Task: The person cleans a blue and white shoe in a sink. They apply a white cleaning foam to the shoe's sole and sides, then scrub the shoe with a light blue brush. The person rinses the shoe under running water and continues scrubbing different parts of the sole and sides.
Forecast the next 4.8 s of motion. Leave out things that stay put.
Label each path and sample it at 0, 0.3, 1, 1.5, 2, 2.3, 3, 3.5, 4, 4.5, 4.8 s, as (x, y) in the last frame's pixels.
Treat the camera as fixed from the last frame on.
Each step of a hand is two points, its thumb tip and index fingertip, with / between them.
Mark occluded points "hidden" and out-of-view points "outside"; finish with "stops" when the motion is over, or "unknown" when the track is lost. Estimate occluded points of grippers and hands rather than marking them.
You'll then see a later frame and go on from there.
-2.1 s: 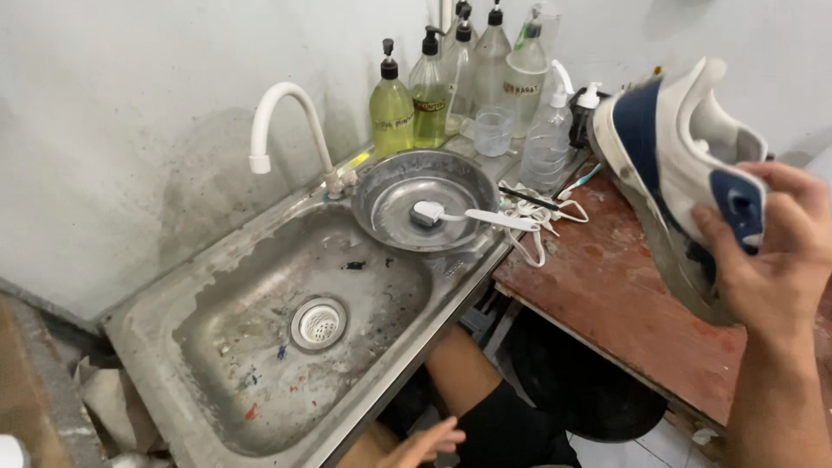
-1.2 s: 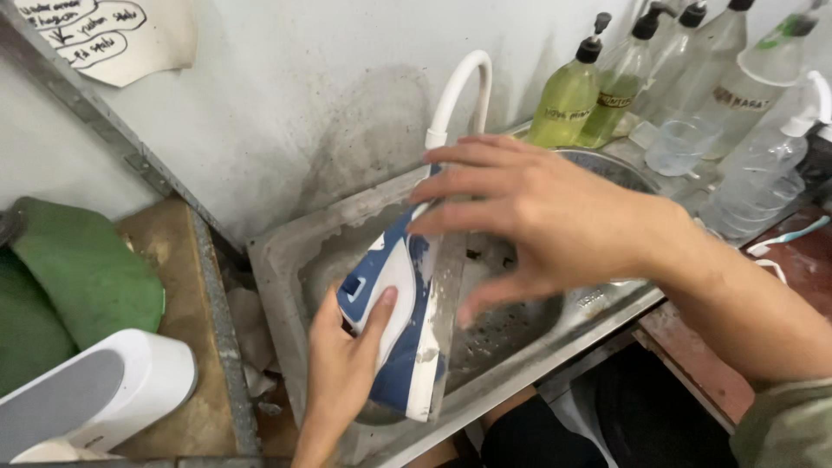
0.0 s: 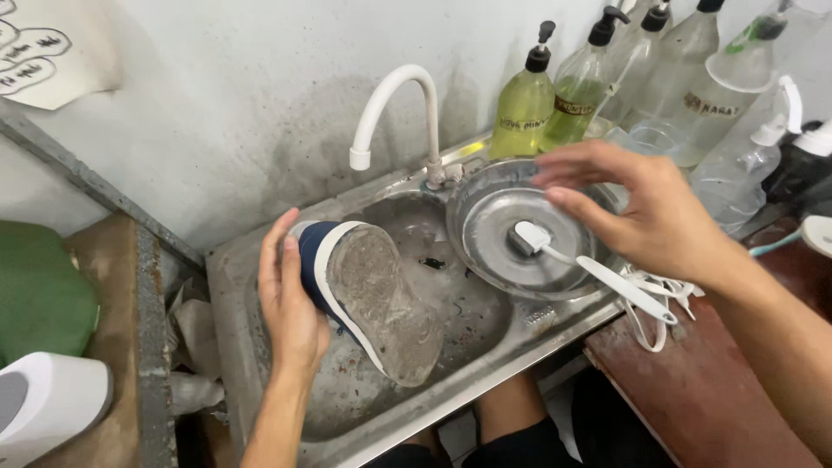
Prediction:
blue and white shoe: (368, 296) (353, 304) (354, 300) (356, 292) (350, 297) (344, 300) (349, 304) (338, 303) stops
white foam pump bottle with blue label: hidden hidden outside (794, 429) (537, 337) (375, 279) (705, 364) (787, 387) (769, 395) stops
left hand: (288, 248)/(295, 222) (282, 246)/(292, 229) (293, 236)/(311, 222) (285, 231)/(302, 216) (283, 234)/(299, 218) (273, 240)/(294, 229) (270, 240)/(286, 228) (271, 239)/(283, 230) (268, 244)/(281, 234) stops
right hand: (553, 209)/(537, 173) (720, 247)/(694, 228) outside unknown

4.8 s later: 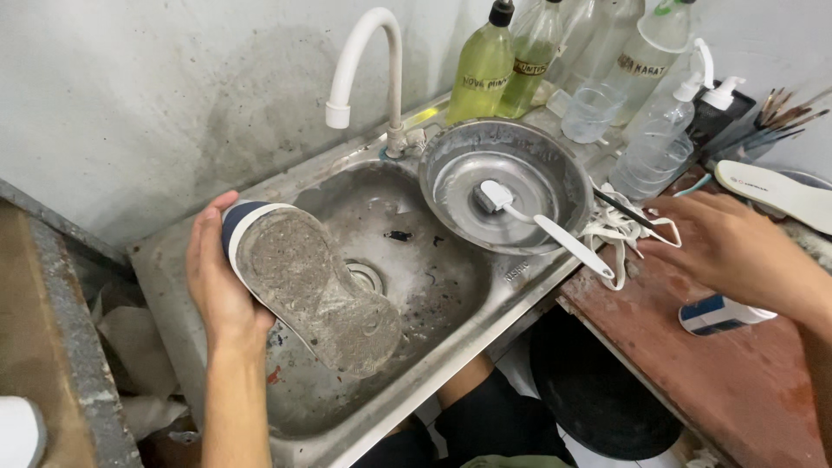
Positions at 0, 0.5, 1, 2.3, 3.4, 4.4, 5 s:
blue and white shoe: (309, 283) (318, 285) (319, 285) (314, 282) (327, 287) (328, 291) (320, 284)
white foam pump bottle with blue label: (723, 313) (723, 313) (723, 313) hidden (329, 243) (607, 227) (691, 306)
white long-handled brush: (543, 224) (543, 216) (641, 172) hidden (632, 234) stops
left hand: (214, 220)/(235, 207) (227, 219)/(247, 210) (228, 217)/(247, 207) (213, 214)/(231, 195) (231, 224)/(249, 217) (235, 227)/(250, 221) (233, 226)/(245, 223)
right hand: (633, 262)/(635, 221) (562, 247)/(546, 221) (671, 213)/(656, 195) unknown

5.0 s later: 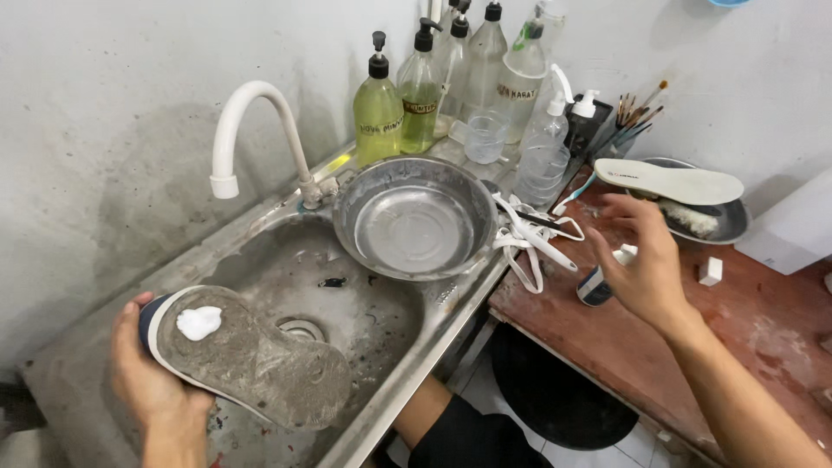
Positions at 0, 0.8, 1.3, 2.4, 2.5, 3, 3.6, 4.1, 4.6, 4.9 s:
blue and white shoe: (247, 355) (250, 357) (240, 359) (172, 372) (145, 376) (154, 379) (171, 380) (145, 383) (142, 376) (154, 373)
light blue scrub brush: hidden (484, 136) (437, 215) (217, 338) (205, 387) (217, 390) (208, 352) (203, 371) (215, 373) (223, 351)
left hand: (135, 316)/(150, 309) (133, 319)/(151, 309) (120, 316)/(140, 305) (69, 344)/(46, 357) (59, 348)/(40, 362) (73, 340)/(52, 369) (98, 338)/(62, 378) (82, 345)/(55, 387) (87, 342)/(51, 390) (99, 340)/(60, 391)
right hand: (588, 239)/(608, 208) (499, 144)/(503, 139) (468, 226)/(463, 210) (245, 374)/(192, 351) (235, 395)/(181, 375) (227, 387)/(182, 355) (219, 386)/(173, 351) (208, 390)/(163, 355) (208, 379)/(171, 344) (216, 373)/(182, 337)

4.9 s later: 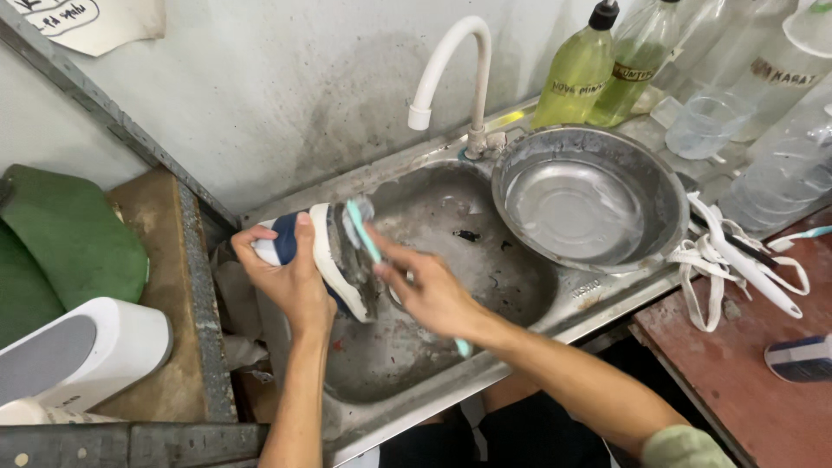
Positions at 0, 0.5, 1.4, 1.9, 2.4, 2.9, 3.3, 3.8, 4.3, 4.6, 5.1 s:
blue and white shoe: (328, 257) (331, 263) (337, 261) (336, 263) (337, 274) (335, 262) (326, 259) (331, 259) (335, 263) (321, 263) (324, 261)
light blue scrub brush: (380, 260) (369, 256) (366, 270) (368, 253) (358, 246) (367, 245) (375, 293) (362, 271) (372, 261) (364, 279) (355, 261)
left hand: (301, 219)/(272, 247) (296, 221)/(272, 248) (289, 227)/(276, 251) (296, 228)/(280, 255) (297, 226)/(279, 254) (285, 227)/(270, 257) (276, 230)/(262, 259) (285, 229)/(276, 256) stops
right hand: (371, 276)/(354, 237) (369, 261)/(346, 219) (382, 294)/(353, 251) (379, 281)/(357, 240) (370, 276)/(343, 241) (372, 285)/(348, 245) (385, 294)/(363, 253) (369, 282)/(344, 241) (379, 307)/(357, 270) (375, 308)/(353, 270) (373, 310)/(351, 267)

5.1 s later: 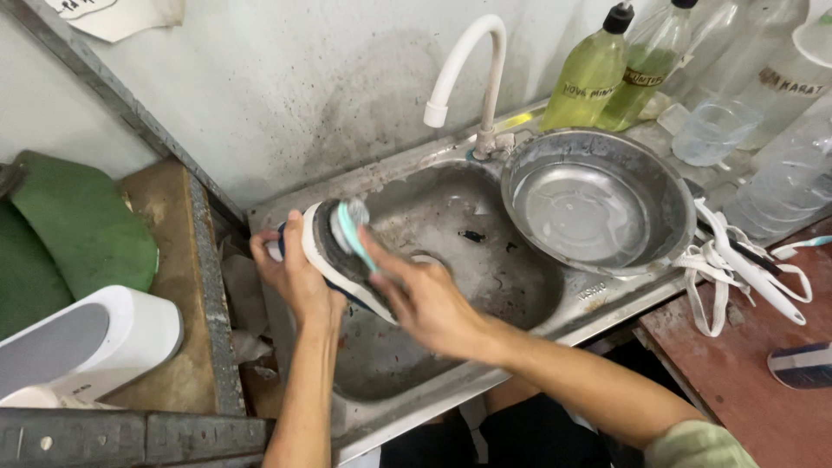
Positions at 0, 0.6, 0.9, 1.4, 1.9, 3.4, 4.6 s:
light blue scrub brush: (368, 257) (368, 290) (369, 287) (375, 255) (381, 243) (385, 261) (380, 281)
right hand: (383, 307)/(363, 263) (384, 319)/(364, 268) (381, 305)/(358, 255) (384, 307)/(360, 261) (387, 292)/(361, 245) (391, 284)/(370, 237) (387, 298)/(370, 257)

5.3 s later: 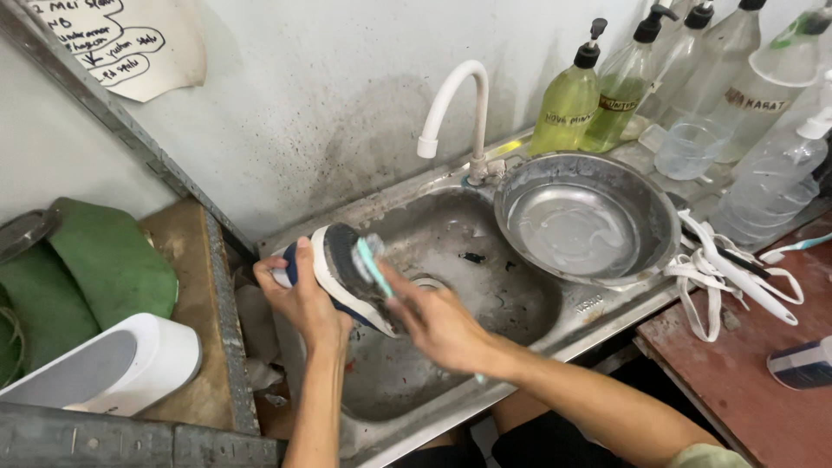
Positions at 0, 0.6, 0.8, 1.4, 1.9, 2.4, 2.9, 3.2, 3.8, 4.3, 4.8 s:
blue and white shoe: (343, 276) (346, 279) (343, 279) (370, 278) (382, 277) (397, 288) (393, 287) (393, 288) (392, 284) (388, 282) (383, 298)
white foam pump bottle with blue label: (801, 364) (801, 364) (801, 364) (801, 364) (801, 364) (831, 344) (548, 249) (417, 242) (482, 245) (765, 336) (745, 358)
light blue scrub brush: (387, 289) (386, 283) (384, 311) (461, 213) (604, 238) (609, 249) (609, 249) (609, 249) (609, 249) (609, 249) (598, 243)
left hand: (303, 246)/(287, 274) (303, 248)/(289, 276) (304, 244)/(291, 273) (331, 241)/(312, 269) (336, 234)/(315, 259) (326, 228)/(320, 246) (328, 204)/(327, 222) (325, 201)/(335, 219) (320, 204)/(346, 217) (325, 206)/(329, 222) (321, 198)/(347, 226)
right hand: (388, 304)/(371, 259) (397, 291)/(379, 245) (390, 319)/(367, 276) (468, 241)/(448, 207) (622, 244)/(617, 211) (816, 341)/outside (540, 266)/(535, 208) (429, 265)/(392, 236) (468, 271)/(457, 200) (743, 338)/(811, 269) (581, 240)/(575, 217)

